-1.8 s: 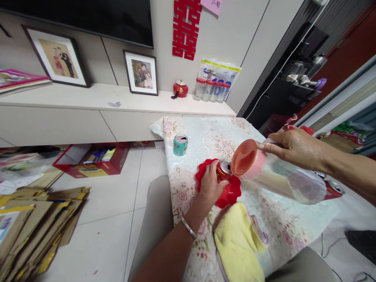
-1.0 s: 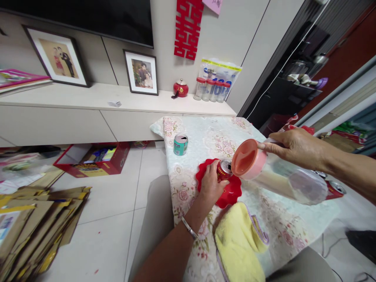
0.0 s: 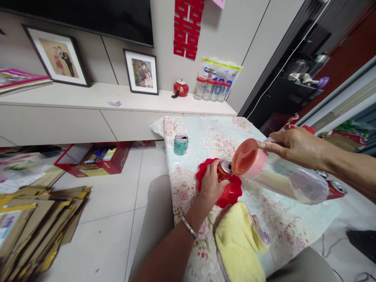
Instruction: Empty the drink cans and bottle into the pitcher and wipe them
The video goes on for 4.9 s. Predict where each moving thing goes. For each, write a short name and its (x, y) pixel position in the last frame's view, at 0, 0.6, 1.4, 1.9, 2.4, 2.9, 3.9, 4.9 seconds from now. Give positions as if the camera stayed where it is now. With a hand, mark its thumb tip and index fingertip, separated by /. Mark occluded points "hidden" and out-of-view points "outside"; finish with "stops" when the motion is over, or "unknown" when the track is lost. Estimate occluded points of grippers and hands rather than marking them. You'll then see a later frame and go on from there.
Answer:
clear plastic pitcher with orange lid: (280, 172) (280, 172) (279, 171) (279, 171) (278, 171) (281, 162) (276, 164) (276, 164)
yellow towel: (241, 241) (241, 241) (241, 241) (241, 241) (241, 241) (241, 241) (241, 241) (257, 235)
left hand: (225, 181)/(220, 161) (225, 181)/(220, 161) (225, 181)/(220, 161) (224, 181)/(222, 161) (224, 179)/(220, 160) (225, 179)/(219, 161) (226, 179)/(218, 161) (228, 186)/(220, 169)
right hand: (259, 143)/(278, 153) (259, 142)/(278, 153) (257, 145)/(278, 153) (259, 144)/(275, 154) (270, 148)/(290, 158) (312, 139)/(319, 157) (306, 166)/(294, 167) (256, 199)/(252, 203)

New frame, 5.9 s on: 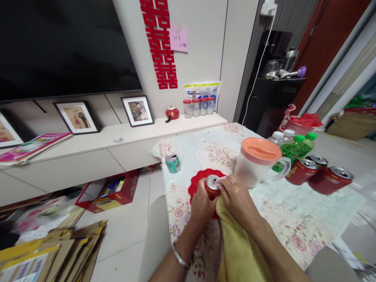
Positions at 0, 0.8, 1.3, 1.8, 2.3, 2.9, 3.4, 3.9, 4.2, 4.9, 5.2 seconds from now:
yellow towel: (240, 244) (241, 241) (236, 243) (234, 242) (234, 238) (236, 240) (233, 244) stops
left hand: (220, 192)/(209, 181) (221, 192)/(209, 181) (221, 195)/(209, 181) (216, 197)/(208, 179) (216, 191)/(205, 174) (216, 193)/(209, 172) (214, 190)/(210, 174) (214, 188)/(205, 175) (211, 189)/(205, 169) (214, 190)/(208, 177) (212, 191)/(208, 177)
right hand: (220, 185)/(215, 187) (217, 174)/(214, 181) (223, 184)/(218, 183) (222, 185)/(218, 186) (222, 191)/(218, 178) (225, 189)/(222, 179) (221, 194)/(217, 195) (219, 194)/(218, 180) stops

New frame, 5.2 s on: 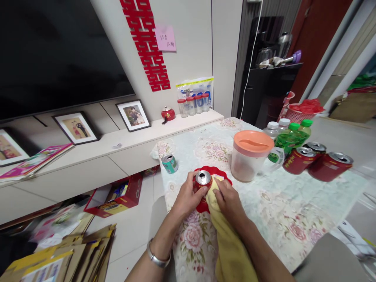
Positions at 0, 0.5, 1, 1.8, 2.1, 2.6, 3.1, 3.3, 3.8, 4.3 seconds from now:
right hand: (217, 189)/(211, 178) (217, 190)/(213, 189) (217, 188)/(213, 177) (217, 187)/(213, 177) (216, 189)/(212, 178) (218, 188)/(213, 184) (217, 189)/(212, 181) (220, 193)/(215, 195) (217, 187)/(213, 177) (220, 192)/(215, 196)

